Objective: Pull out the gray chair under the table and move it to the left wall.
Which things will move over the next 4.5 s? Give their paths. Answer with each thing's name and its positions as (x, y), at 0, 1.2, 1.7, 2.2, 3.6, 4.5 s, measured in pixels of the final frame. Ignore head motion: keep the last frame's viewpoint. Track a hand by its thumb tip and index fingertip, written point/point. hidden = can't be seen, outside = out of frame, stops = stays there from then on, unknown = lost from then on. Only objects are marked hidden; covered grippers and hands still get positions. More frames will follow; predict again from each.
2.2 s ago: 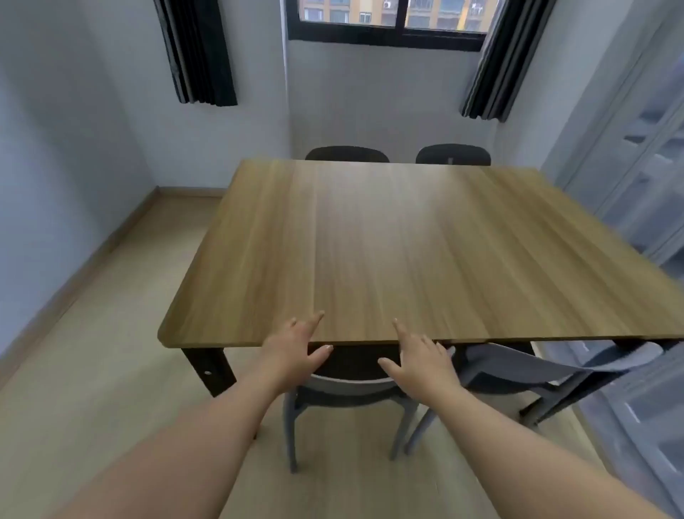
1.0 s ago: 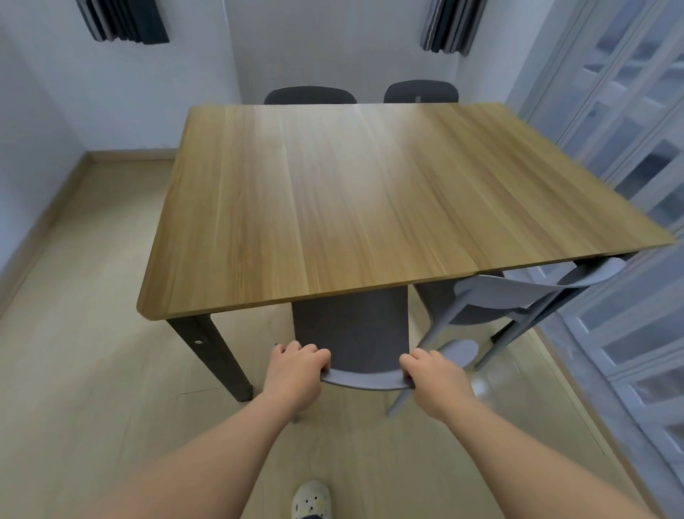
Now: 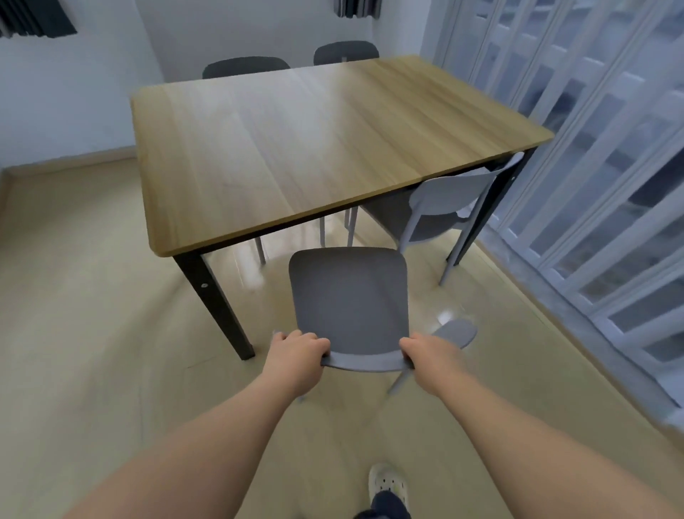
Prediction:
gray plastic chair: (355, 319) outside outside outside outside outside
left hand: (316, 351)/(325, 347) outside outside outside outside unknown
right hand: (419, 350)/(405, 349) outside outside outside outside outside

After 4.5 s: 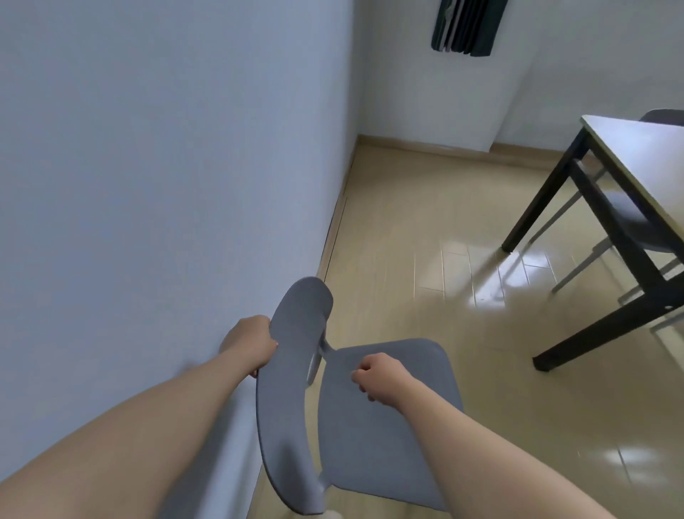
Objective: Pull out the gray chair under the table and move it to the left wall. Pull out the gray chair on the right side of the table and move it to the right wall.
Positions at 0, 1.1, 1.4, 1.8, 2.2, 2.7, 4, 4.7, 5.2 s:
gray plastic chair: (347, 412) (319, 407) (319, 409) (352, 414) stops
left hand: (263, 344)/(267, 344) (224, 347)/(226, 312) (219, 346)/(222, 312) (322, 348)/(326, 342) (597, 420)/(582, 397) outside outside outside outside
right hand: (358, 373)/(361, 381) (361, 381)/(362, 391) (374, 388)/(376, 398) (416, 402)/(415, 413) (658, 488)/(635, 486) outside outside outside outside

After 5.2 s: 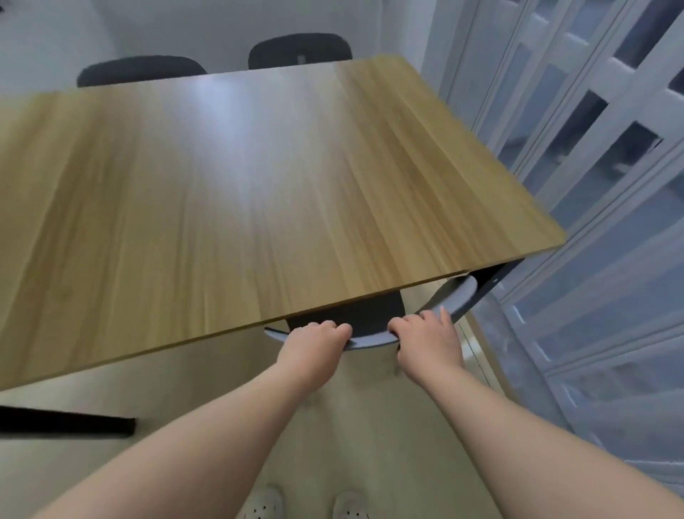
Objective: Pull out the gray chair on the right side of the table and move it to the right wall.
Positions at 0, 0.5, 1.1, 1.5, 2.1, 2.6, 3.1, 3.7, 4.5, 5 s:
gray plastic chair: (369, 326) (361, 333) (368, 403) (352, 459) outside outside outside outside outside outside
left hand: (338, 339)/(343, 334) (323, 364)/(332, 357) outside outside outside outside outside outside outside outside
right hand: (405, 333)/(387, 322) (400, 361)/(391, 359) outside outside outside outside outside outside outside outside

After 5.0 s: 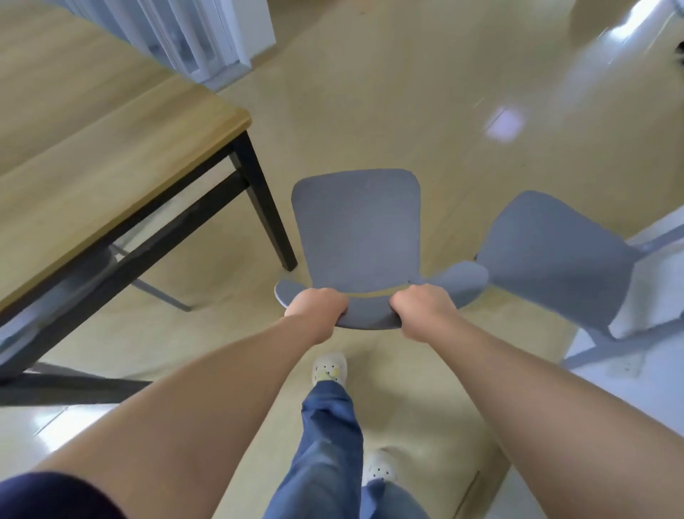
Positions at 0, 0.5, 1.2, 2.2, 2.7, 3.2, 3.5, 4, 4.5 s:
gray plastic chair: (361, 248) (364, 317) (363, 323) (375, 312) (394, 307) (470, 348) (510, 378) (549, 414) (550, 421)
left hand: (316, 310)/(330, 313) (301, 397)/(324, 394) (295, 368)/(310, 371) (343, 359)/(344, 363) (350, 321)/(355, 332) (504, 324)/(505, 335) (598, 339)/(601, 357) (647, 372)/(648, 385) (637, 384)/(644, 403)
right hand: (412, 309)/(403, 306) (413, 419)/(405, 406) (405, 397)/(396, 387) (408, 378)/(414, 385) (421, 369)/(434, 356) (626, 400)/(626, 393) outside outside outside

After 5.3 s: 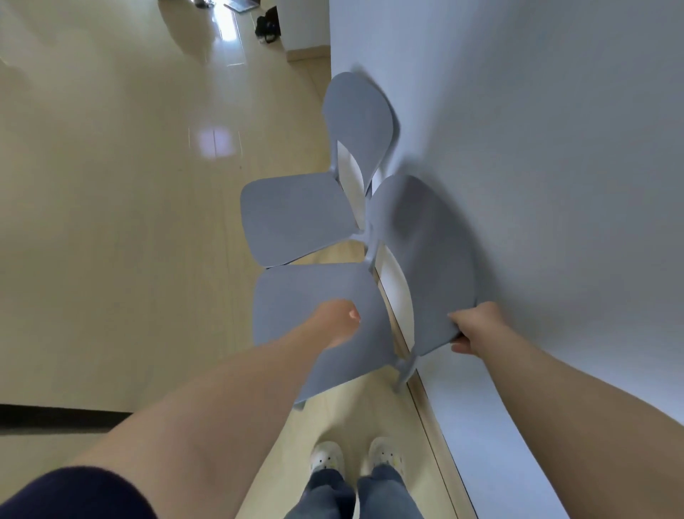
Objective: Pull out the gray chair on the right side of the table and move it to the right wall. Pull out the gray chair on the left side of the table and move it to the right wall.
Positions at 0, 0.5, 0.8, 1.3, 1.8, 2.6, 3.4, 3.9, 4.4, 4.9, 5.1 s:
gray plastic chair: (363, 316) (378, 322) (380, 326) outside stops
left hand: (347, 318)/(353, 315) (375, 341)/(375, 328) (386, 349)/(387, 339) (334, 388)/(354, 392) outside unknown
right hand: (448, 319)/(452, 317) (471, 326)/(476, 330) (483, 331)/(482, 336) (422, 339)/(434, 340) outside unknown

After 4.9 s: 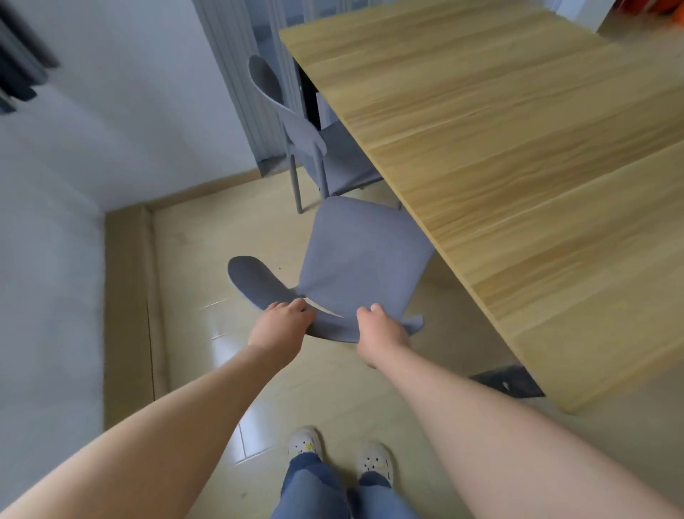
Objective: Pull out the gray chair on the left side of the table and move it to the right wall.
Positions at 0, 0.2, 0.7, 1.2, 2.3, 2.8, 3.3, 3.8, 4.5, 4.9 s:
gray plastic chair: (351, 273) (339, 306) (308, 452) outside outside outside outside outside outside outside
left hand: (291, 316)/(309, 310) (264, 369)/(283, 362) outside outside outside outside outside outside outside outside
right hand: (373, 339)/(365, 321) (360, 397)/(348, 372) outside outside outside outside outside outside unknown

